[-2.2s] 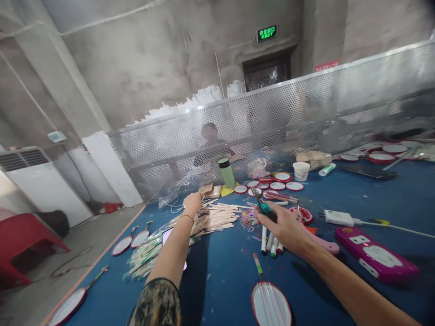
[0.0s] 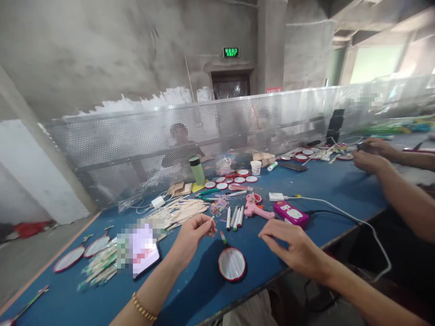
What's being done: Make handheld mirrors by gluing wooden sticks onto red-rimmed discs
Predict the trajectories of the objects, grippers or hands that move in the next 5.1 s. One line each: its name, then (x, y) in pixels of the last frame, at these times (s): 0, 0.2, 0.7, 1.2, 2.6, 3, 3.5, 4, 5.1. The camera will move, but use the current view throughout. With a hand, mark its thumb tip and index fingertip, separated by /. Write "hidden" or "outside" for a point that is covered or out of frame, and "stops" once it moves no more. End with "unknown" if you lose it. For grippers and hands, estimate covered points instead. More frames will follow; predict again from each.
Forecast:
small wooden stick: (213, 217) (220, 217) (220, 229) (221, 231) (211, 220) (212, 219) (216, 222) stops
pink hot glue gun: (256, 209) (256, 209) (256, 209) (256, 209) (248, 210) (244, 219) stops
left hand: (215, 220)/(213, 224) (221, 220)/(219, 223) (216, 229)/(221, 231) (216, 232)/(217, 236) (205, 224)/(207, 227) (205, 223)/(208, 226) (209, 224)/(212, 229) stops
right hand: (263, 232)/(260, 240) (264, 216)/(262, 225) (247, 213)/(244, 218) (284, 188)/(278, 191) (246, 215)/(247, 224) (241, 226)/(240, 238) (240, 230)/(244, 245) stops

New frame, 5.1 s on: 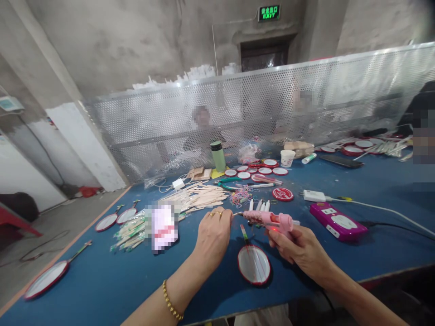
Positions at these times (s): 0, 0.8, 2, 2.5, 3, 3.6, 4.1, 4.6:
pink hot glue gun: (275, 221) (275, 220) (304, 202) (282, 193) (287, 200) stops
right hand: (267, 230)/(273, 246) (268, 228)/(273, 246) (295, 210)/(295, 218) (290, 194)/(288, 194) (251, 263)/(260, 244) (251, 273)/(253, 246) (247, 270)/(251, 243) (246, 270)/(251, 244)

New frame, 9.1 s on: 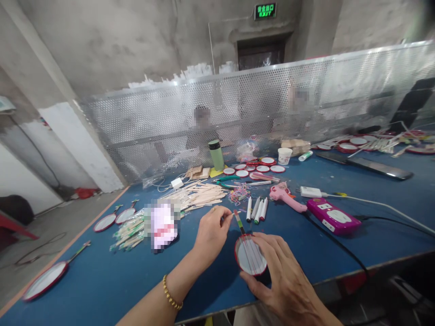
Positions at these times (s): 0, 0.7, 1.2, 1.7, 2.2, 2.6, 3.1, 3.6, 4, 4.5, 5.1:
left hand: (229, 215)/(231, 219) (229, 214)/(232, 217) (231, 216)/(233, 219) (231, 215)/(233, 213) (232, 216)/(232, 211) (242, 212)/(241, 232) (246, 216)/(248, 244) (244, 213)/(245, 243) (243, 213)/(244, 241) (251, 235)/(244, 240) (248, 237)/(244, 241)

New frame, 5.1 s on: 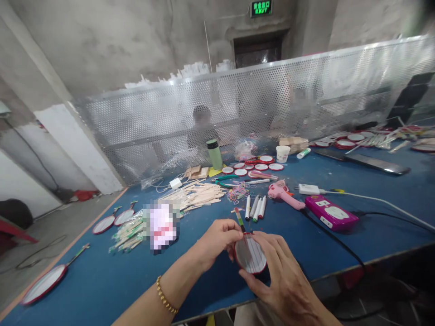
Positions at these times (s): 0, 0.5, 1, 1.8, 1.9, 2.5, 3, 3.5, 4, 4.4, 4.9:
right hand: (245, 264)/(249, 237) (243, 270)/(250, 238) (249, 266)/(250, 239) (248, 209)/(242, 214) (247, 208)/(241, 215) (243, 210)/(246, 221) stops

